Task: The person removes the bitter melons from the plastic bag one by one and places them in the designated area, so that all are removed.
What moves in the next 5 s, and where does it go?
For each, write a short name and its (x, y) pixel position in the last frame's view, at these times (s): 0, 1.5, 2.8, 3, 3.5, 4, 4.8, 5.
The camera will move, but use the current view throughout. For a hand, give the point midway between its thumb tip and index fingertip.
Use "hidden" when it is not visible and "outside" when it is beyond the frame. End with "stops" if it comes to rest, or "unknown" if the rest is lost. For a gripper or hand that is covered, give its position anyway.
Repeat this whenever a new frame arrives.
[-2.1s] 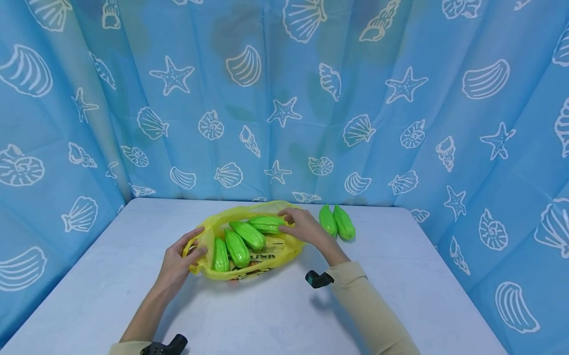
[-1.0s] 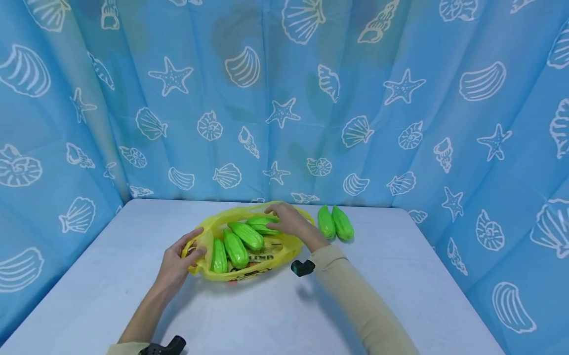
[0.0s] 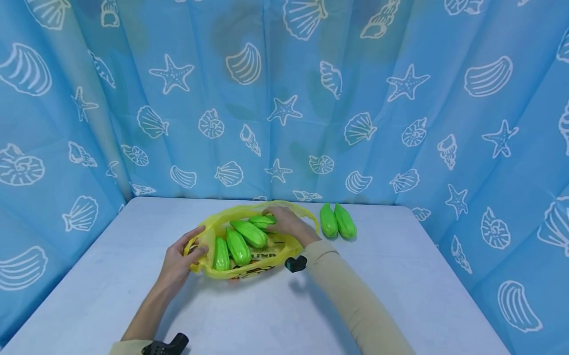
green bitter melon: (264, 221) (270, 216) (297, 220) (304, 219) (322, 219) (339, 217) (357, 216) (359, 217)
right hand: (269, 219) (276, 214) (303, 217) (310, 217) (327, 217) (343, 214) (362, 211) (364, 211)

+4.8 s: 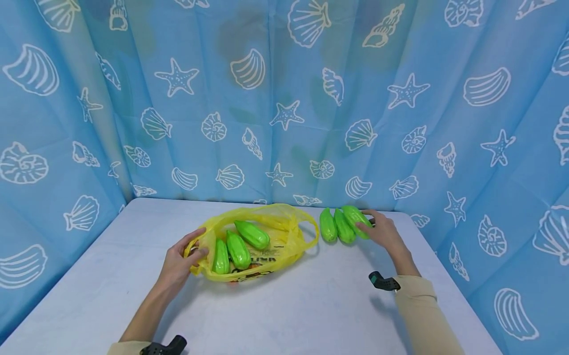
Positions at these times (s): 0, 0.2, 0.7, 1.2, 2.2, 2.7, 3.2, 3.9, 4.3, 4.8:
right hand: (362, 215) (364, 216) (366, 218) (364, 221) (364, 221) (364, 223) (367, 222) (360, 216) (352, 216) (340, 219)

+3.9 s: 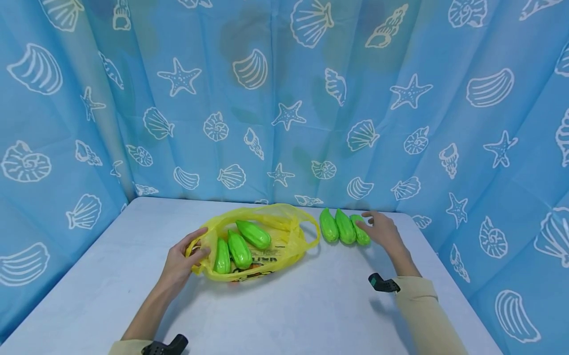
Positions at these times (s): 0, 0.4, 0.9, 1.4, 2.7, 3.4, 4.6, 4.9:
right hand: (361, 217) (353, 217) (342, 219) (325, 225) (289, 223) (277, 229) (261, 226) (260, 226)

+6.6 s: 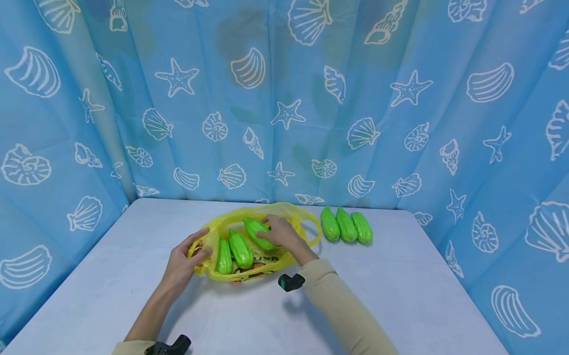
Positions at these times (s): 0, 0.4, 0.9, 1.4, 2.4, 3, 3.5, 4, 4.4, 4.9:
green bitter melon: (260, 234) (262, 234) (268, 234) (278, 235) (314, 242) (335, 251) (341, 260) stops
right hand: (265, 225) (268, 225) (273, 224) (283, 226) (318, 233) (338, 242) (343, 249) stops

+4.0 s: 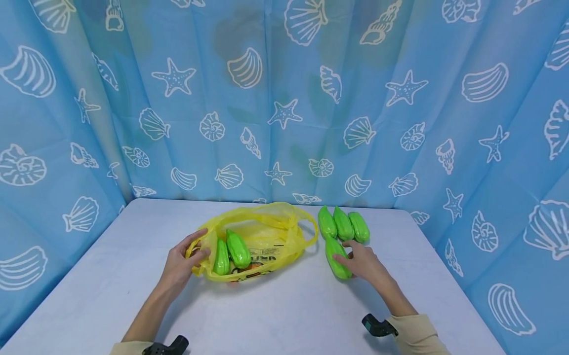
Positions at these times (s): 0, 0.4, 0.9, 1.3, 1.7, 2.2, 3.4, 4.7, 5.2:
right hand: (341, 248) (340, 248) (341, 249) (343, 249) (342, 244) (337, 236) (303, 230) (268, 240) (262, 243)

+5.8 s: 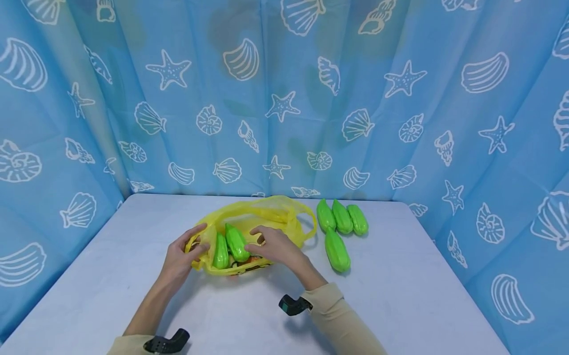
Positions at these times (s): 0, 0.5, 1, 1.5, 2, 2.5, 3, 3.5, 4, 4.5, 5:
green bitter melon: (237, 243) (237, 243) (237, 243) (237, 244) (237, 243) (237, 244) (238, 244) (243, 240) (256, 235) (271, 233) (289, 233)
right hand: (254, 238) (249, 235) (245, 234) (243, 233) (242, 233) (242, 233) (243, 233) (248, 229) (260, 223) (274, 222) (291, 222)

